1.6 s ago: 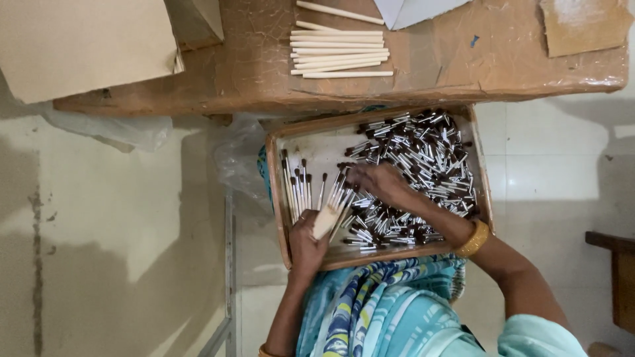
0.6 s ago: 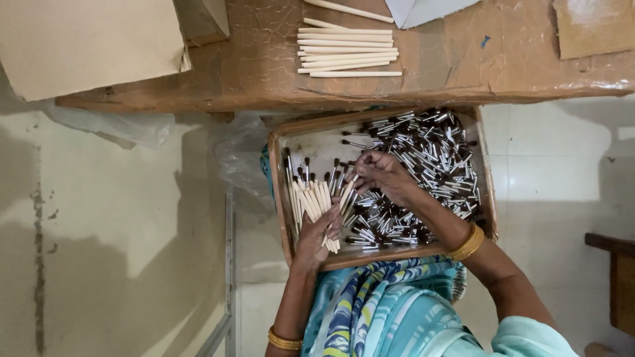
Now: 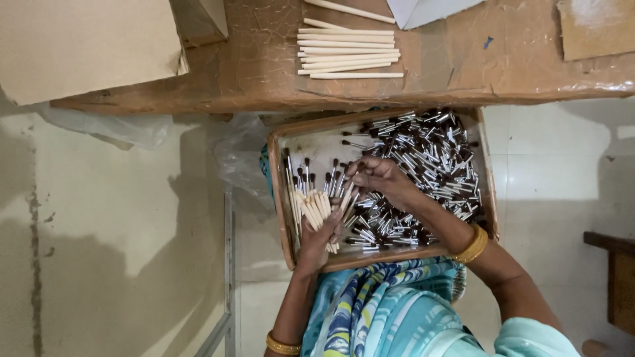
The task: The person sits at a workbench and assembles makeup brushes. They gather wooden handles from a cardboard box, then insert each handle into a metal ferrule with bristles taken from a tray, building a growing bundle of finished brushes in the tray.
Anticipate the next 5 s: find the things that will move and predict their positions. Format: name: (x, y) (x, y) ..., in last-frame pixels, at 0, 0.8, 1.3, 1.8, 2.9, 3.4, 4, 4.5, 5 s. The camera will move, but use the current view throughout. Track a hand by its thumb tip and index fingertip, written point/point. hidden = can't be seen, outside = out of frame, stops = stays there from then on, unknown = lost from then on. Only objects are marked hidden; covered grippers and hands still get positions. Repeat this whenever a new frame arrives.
bundle of wooden handles: (319, 215) (316, 215) (310, 213) (306, 208) (317, 210) (304, 214) (309, 212) (314, 222) (303, 210)
metal ferrule with bristles: (357, 173) (370, 159) (317, 98) hidden hidden hidden hidden hidden hidden
metal ferrule with bristles: hidden hidden hidden (344, 139) (358, 162) hidden hidden hidden hidden
left hand: (337, 213)/(339, 210) (336, 214)/(337, 207) (328, 214)/(331, 213) (324, 207)/(325, 210) (332, 206)/(335, 199) (317, 219)/(315, 209) (328, 207)/(331, 199) (319, 226)/(317, 214) (320, 208)/(324, 198)
right hand: (356, 174)/(351, 173) (365, 161)/(362, 164) (338, 99)/(331, 98) (343, 135)/(338, 130) (359, 164)/(354, 163) (352, 152)/(349, 148) (352, 165)/(348, 165) (378, 160)/(363, 145) (362, 149)/(361, 146)

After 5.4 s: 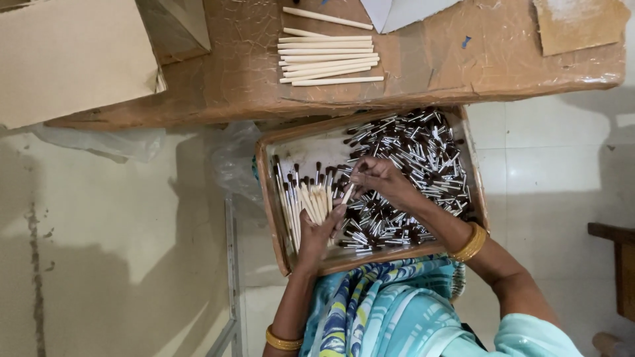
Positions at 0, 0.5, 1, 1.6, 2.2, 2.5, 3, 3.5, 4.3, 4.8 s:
bundle of wooden handles: (316, 210) (305, 225) (316, 214) (311, 225) (317, 210) (319, 208) (307, 224) (308, 220) (318, 220) (327, 222)
left hand: (341, 210)/(343, 205) (317, 232)/(320, 226) (332, 211)/(336, 201) (321, 230)/(317, 219) (333, 207)/(339, 195) (343, 208)/(344, 202) (316, 226)/(312, 218) (318, 223)/(320, 217) (332, 216)/(339, 207) (323, 225)/(319, 213)
right hand: (356, 174)/(355, 178) (361, 143)/(357, 134) (354, 172)/(349, 175) (360, 155)/(358, 148) (363, 161)/(360, 157) (357, 176)/(357, 177) (365, 144)/(356, 135) (370, 140)/(361, 130) (355, 176)/(352, 177) (349, 174)/(348, 175)

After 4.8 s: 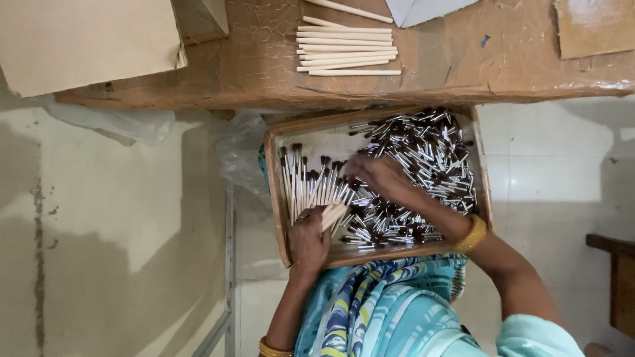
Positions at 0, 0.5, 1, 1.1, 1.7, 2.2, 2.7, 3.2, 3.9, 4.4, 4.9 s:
bundle of wooden handles: (330, 217) (309, 213) (321, 210) (321, 206) (314, 216) (327, 208) (305, 218) (323, 206) (307, 217) (319, 208) (308, 220)
metal ferrule with bristles: hidden (359, 139) (357, 173) (354, 175) hidden hidden hidden hidden hidden hidden hidden
metal ferrule with bristles: hidden hidden hidden hidden (353, 155) (360, 179) hidden hidden hidden hidden hidden
metal ferrule with bristles: hidden hidden hidden hidden hidden hidden hidden hidden (346, 150) (354, 176) hidden
left hand: (327, 220)/(323, 207) (325, 211)/(325, 196) (338, 206)/(341, 204) (336, 208)/(338, 204) (328, 210)/(331, 209) (341, 213)/(343, 207) (319, 217)/(318, 207) (342, 208)/(345, 203) (321, 213)/(323, 207) (336, 207)/(339, 206) (318, 221)/(317, 216)
right hand: (355, 170)/(354, 170) (357, 144)/(354, 138) (353, 179)/(352, 181) (350, 178)/(349, 180) (350, 154)/(350, 153) (356, 179)/(355, 184) (354, 151)/(353, 146) (356, 177)/(353, 179) (345, 156)/(348, 154) (351, 181)/(349, 183) (376, 146)/(371, 133)

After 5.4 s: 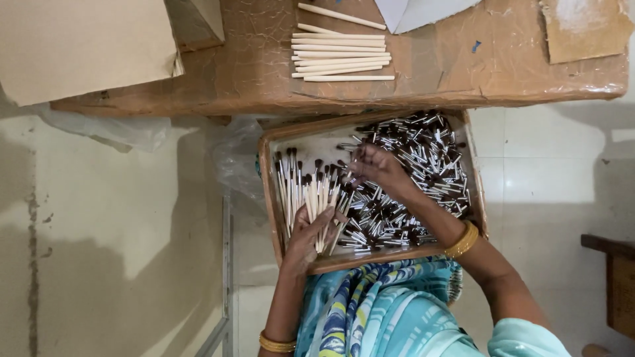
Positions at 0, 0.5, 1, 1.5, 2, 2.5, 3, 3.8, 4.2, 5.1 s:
bundle of wooden handles: (319, 211) (327, 213) (320, 214) (307, 217) (315, 211) (306, 220) (319, 221) (305, 221) (311, 220) (311, 218)
metal ferrule with bristles: (357, 159) (358, 179) hidden hidden hidden hidden hidden hidden hidden hidden
metal ferrule with bristles: hidden hidden hidden (348, 152) (353, 177) hidden hidden hidden hidden hidden
left hand: (329, 210)/(331, 207) (338, 215)/(348, 214) (321, 221)/(316, 205) (319, 214)/(322, 202) (332, 212)/(335, 204) (315, 224)/(317, 220) (330, 215)/(337, 210) (316, 222)/(317, 212) (324, 213)/(333, 203) (319, 221)/(320, 213)
right hand: (352, 164)/(351, 163) (358, 180)/(358, 181) (347, 175)/(347, 172) (345, 158)/(345, 156) (348, 178)/(348, 181) (337, 152)/(344, 149) (349, 182)/(347, 184) (345, 148)/(346, 140) (349, 172)/(345, 174) (354, 146)/(350, 137)

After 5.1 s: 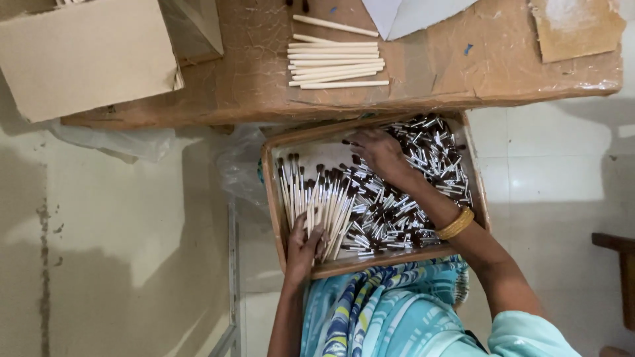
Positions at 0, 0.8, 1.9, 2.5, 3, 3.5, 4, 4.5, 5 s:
bundle of wooden handles: (312, 221) (327, 213) (327, 220) (310, 226) (336, 217) hidden hidden hidden hidden
bundle of wooden handles: (336, 62) (336, 62) (336, 62) (336, 62) (336, 62) (336, 62) (341, 46) (361, 64) (320, 214)
left hand: (320, 225)/(321, 217) (341, 210)/(342, 202) (336, 210)/(340, 204) (315, 229)/(320, 226) (330, 214)/(339, 209) (327, 220)/(325, 207) (312, 217)/(310, 206) (316, 209)/(311, 190) (328, 207)/(331, 203)
right hand: (353, 149)/(349, 140) (350, 182)/(351, 184) (353, 177)/(352, 178) (363, 150)/(367, 149) (352, 177)/(349, 179) (343, 179)/(344, 150) (342, 57)/(342, 38) (333, 112)/(328, 102) (347, 231)/(347, 232)

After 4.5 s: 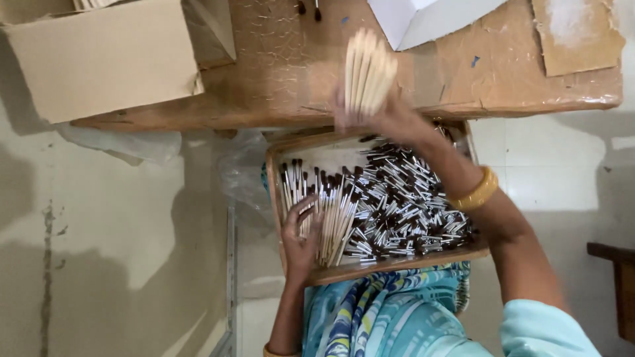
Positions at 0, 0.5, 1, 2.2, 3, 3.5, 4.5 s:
bundle of wooden handles: (367, 75) (322, 220) (324, 230) (311, 227) (338, 231) (305, 235) (324, 230)
left hand: (319, 215)/(313, 196) (329, 214)/(333, 210) (338, 233)/(326, 226) (324, 233)/(325, 227) (343, 229)/(341, 214) (321, 239)/(320, 234) (329, 230)/(329, 220)
right hand: (339, 120)/(334, 111) (348, 237)/(347, 239) (364, 155)/(362, 149) (368, 167)/(361, 157) (356, 190)/(355, 191) (376, 160)/(372, 153) (391, 151)/(373, 141)

